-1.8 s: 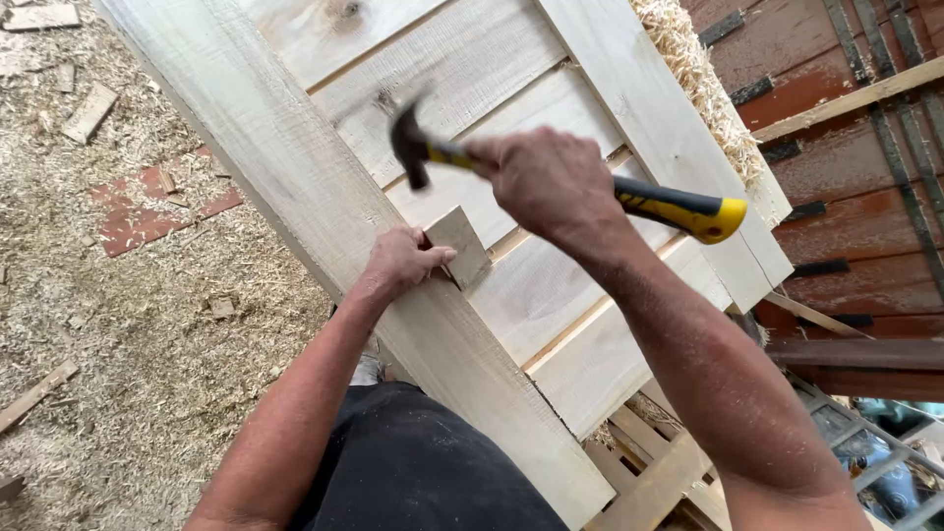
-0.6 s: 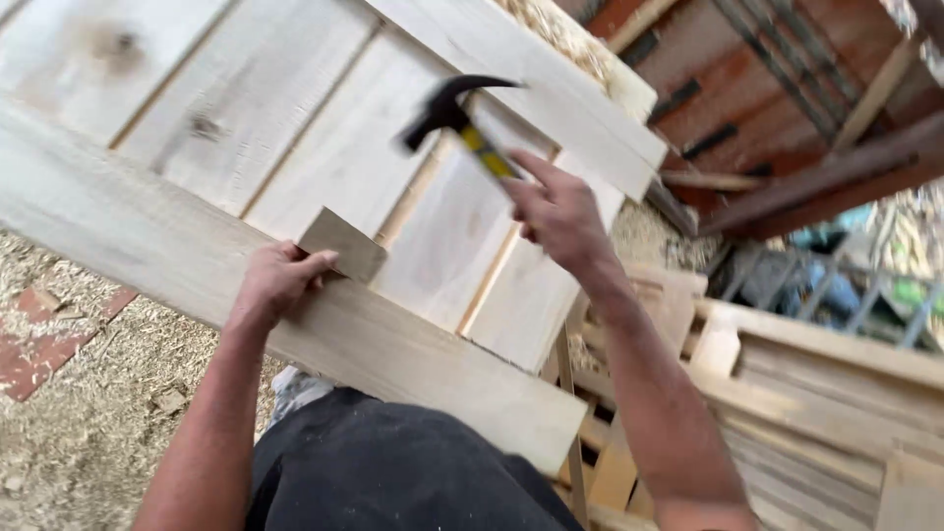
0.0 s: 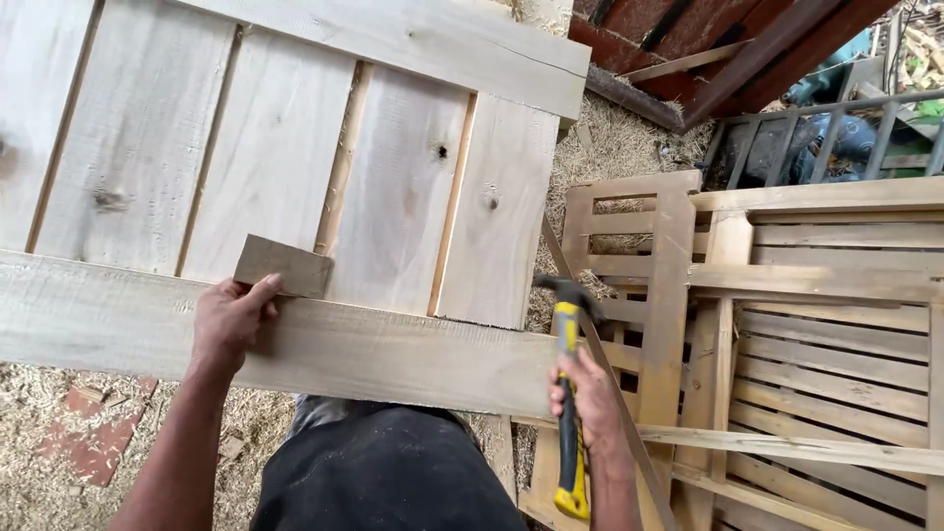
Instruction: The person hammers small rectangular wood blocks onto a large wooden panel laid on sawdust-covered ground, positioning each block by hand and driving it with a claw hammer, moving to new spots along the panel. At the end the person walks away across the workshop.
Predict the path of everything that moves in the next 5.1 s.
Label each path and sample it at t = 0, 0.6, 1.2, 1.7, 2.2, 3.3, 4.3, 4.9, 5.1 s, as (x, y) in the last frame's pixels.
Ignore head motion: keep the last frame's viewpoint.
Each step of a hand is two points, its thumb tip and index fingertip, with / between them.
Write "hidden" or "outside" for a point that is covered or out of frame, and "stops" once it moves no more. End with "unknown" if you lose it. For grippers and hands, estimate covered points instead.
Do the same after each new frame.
claw hammer with yellow and black handle: (568, 386) (556, 408) (354, 216) (138, 82) outside outside outside outside (44, 105)
small rectangular wood block: (283, 267) (136, 229) (178, 120) (158, 149) (144, 153) (167, 234) (150, 232) (151, 221) (149, 220)
left hand: (276, 279)/(272, 304) (123, 239)/(130, 246) (161, 109)/(162, 104) (159, 173)/(158, 179) (135, 167)/(151, 185) (145, 253)/(142, 265) (137, 252)/(131, 264) (141, 247)/(140, 263) (135, 249)/(129, 260)
right hand: (570, 356)/(567, 354) (549, 393)/(553, 392) (325, 228)/(366, 181) (153, 101)/(100, 35) outside outside outside outside (16, 147)/(41, 146)

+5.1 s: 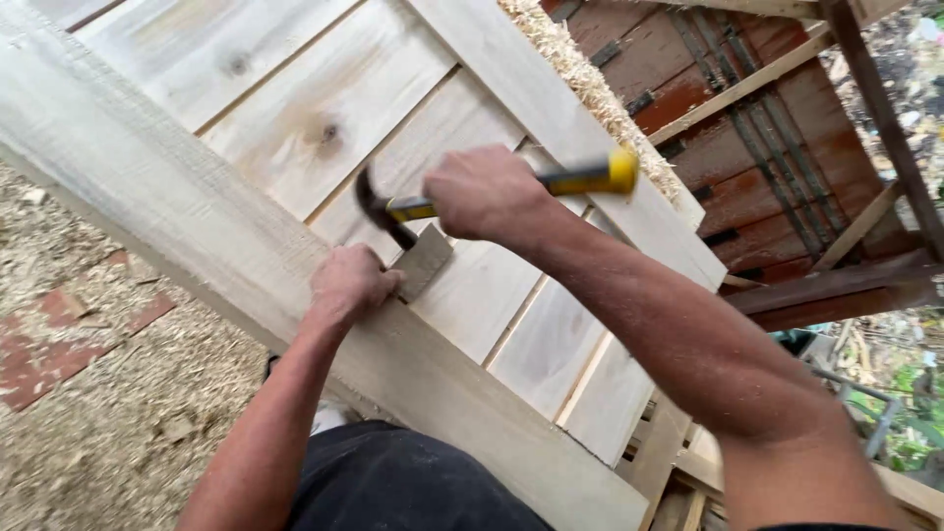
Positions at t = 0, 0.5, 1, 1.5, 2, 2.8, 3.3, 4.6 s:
claw hammer with yellow and black handle: (487, 192) (597, 37) (556, 107) (557, 133) (472, 209) (481, 113) (619, 214) (616, 296)
small rectangular wood block: (420, 263) (469, 210) (492, 191) (415, 271) stops
left hand: (401, 281)/(379, 282) (456, 220)/(433, 228) (477, 201)/(459, 213) (399, 289)/(379, 295) (400, 288)/(373, 287) (404, 292)/(382, 294) stops
right hand: (451, 207)/(449, 206) (538, 14)/outside (523, 84)/(506, 66) (512, 119)/(497, 73) (437, 216)/(426, 214) (452, 126)/(441, 84) (587, 214)/(617, 168) (603, 307)/(633, 272)

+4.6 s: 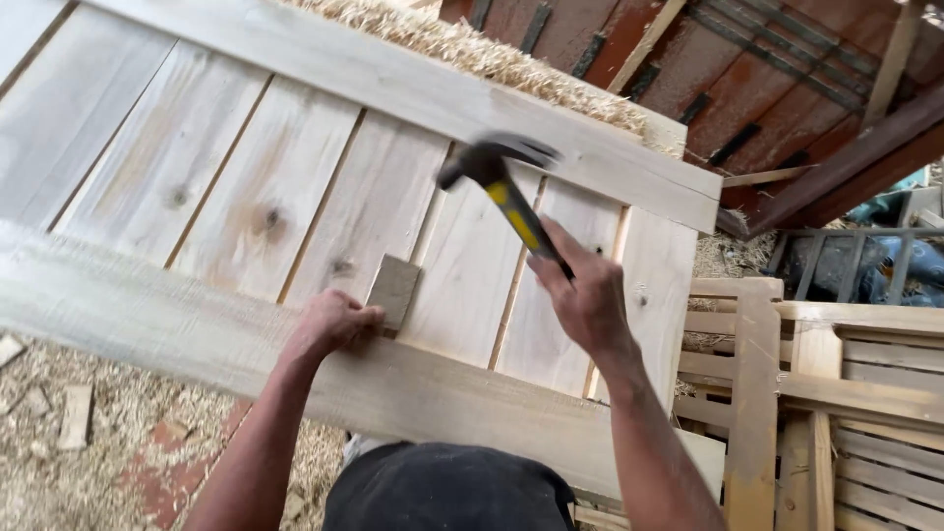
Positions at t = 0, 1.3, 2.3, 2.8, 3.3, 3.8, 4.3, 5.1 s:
claw hammer with yellow and black handle: (538, 243) outside outside (176, 123) (249, 110) (316, 20) (358, 41) (381, 55)
small rectangular wood block: (391, 294) (327, 163) (293, 250) (290, 257) (299, 235) (333, 130) (336, 140) (349, 147)
left hand: (379, 314)/(366, 328) (317, 176)/(314, 190) (277, 265)/(265, 281) (280, 268)/(263, 280) (286, 252)/(280, 271) (327, 143)/(327, 167) (327, 146)/(324, 171) (335, 155)/(330, 176)
right hand: (532, 258)/(544, 215) outside outside (120, 147)/(99, 130) (210, 141)/(189, 124) (265, 22)/(250, 3) (296, 43)/(290, 38) (341, 60)/(335, 70)

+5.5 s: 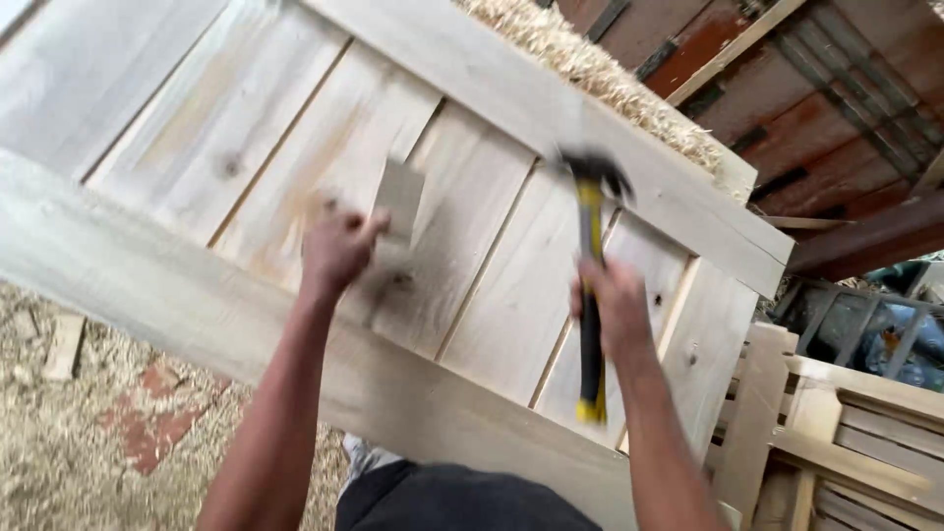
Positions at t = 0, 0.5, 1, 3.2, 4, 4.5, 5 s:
claw hammer with yellow and black handle: (592, 280) (639, 484) (531, 463) hidden outside outside outside
small rectangular wood block: (397, 201) (468, 328) (477, 326) (254, 139) (309, 54) (219, 143) (209, 190)
left hand: (385, 215)/(376, 242) (465, 364)/(459, 342) (475, 364)/(472, 329) (237, 160)/(240, 168) (293, 66)/(291, 81) (211, 176)/(202, 192) (183, 224)/(174, 222)
right hand: (582, 259)/(582, 273) (639, 462)/(632, 451) (530, 440)/(525, 442) unknown

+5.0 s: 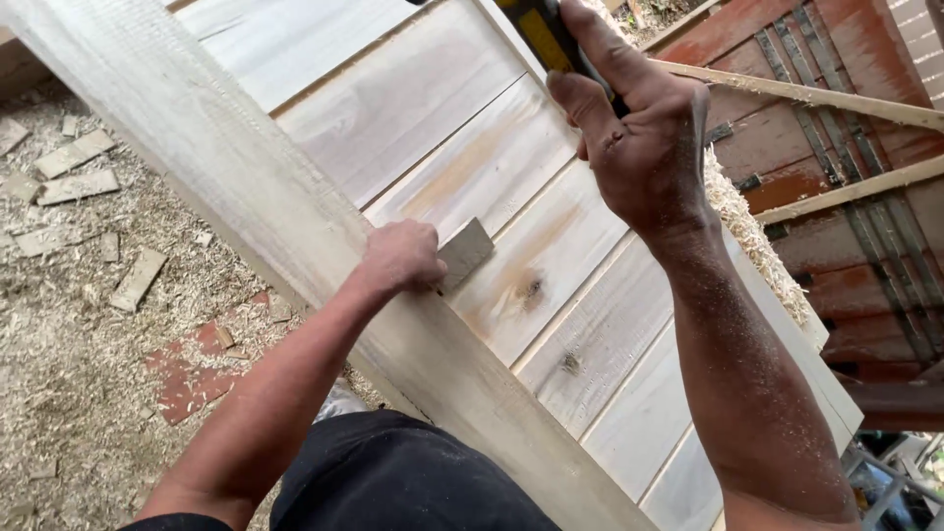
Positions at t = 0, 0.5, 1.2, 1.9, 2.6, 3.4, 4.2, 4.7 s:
claw hammer with yellow and black handle: (590, 74) (549, 217) (722, 127) (643, 69) (646, 130) (667, 189) (635, 167) (666, 141)
small rectangular wood block: (462, 255) (453, 265) (528, 198) (550, 162) (558, 168) (539, 182) (530, 200) (533, 203)
left hand: (435, 278)/(419, 271) (440, 276)/(415, 275) (517, 202)/(498, 205) (544, 170)/(526, 175) (547, 172)/(534, 182) (532, 182)/(516, 193) (515, 203)/(502, 214) (520, 206)/(508, 217)
right hand: (556, 79)/(572, 6) (482, 221)/(464, 201) (681, 95)/(699, 40) (607, 70)/(606, 44) (604, 114)/(595, 104) (622, 161)/(623, 131) (590, 138)/(585, 115) (606, 115)/(608, 83)

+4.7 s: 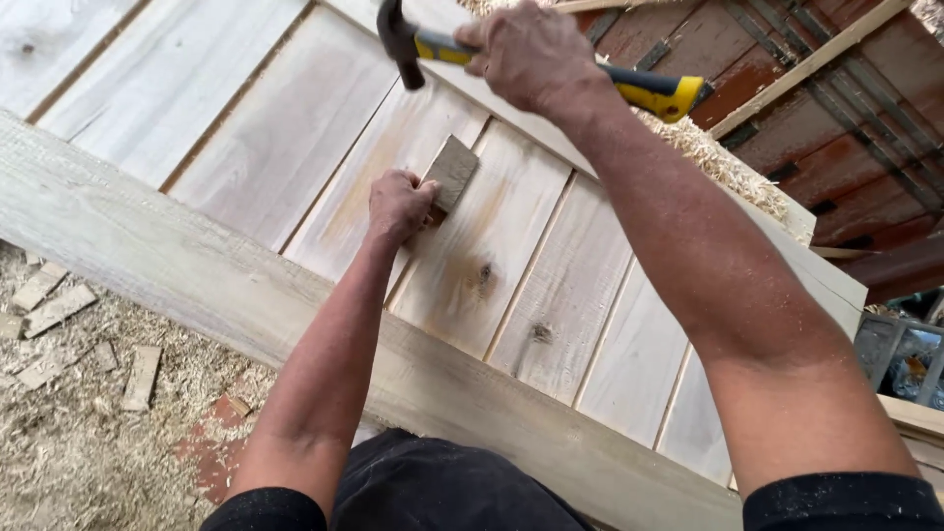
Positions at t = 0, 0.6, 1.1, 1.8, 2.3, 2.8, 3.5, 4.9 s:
claw hammer with yellow and black handle: (534, 69) (533, 56) (403, 13) outside outside outside (457, 52) (191, 78)
small rectangular wood block: (448, 176) (303, 158) (341, 108) (345, 100) (344, 97) (345, 95) (348, 108) (286, 208)
left hand: (437, 182)/(430, 198) (298, 172)/(299, 187) (330, 117)/(325, 127) (334, 110)/(330, 124) (334, 111)/(327, 127) (335, 111)/(330, 128) (331, 113)/(328, 127) (271, 230)/(259, 238)
right hand: (464, 64)/(456, 31) (467, 59)/(458, 23) (339, 12)/outside outside outside outside (422, 10)/(429, 29) (187, 109)/(165, 46)

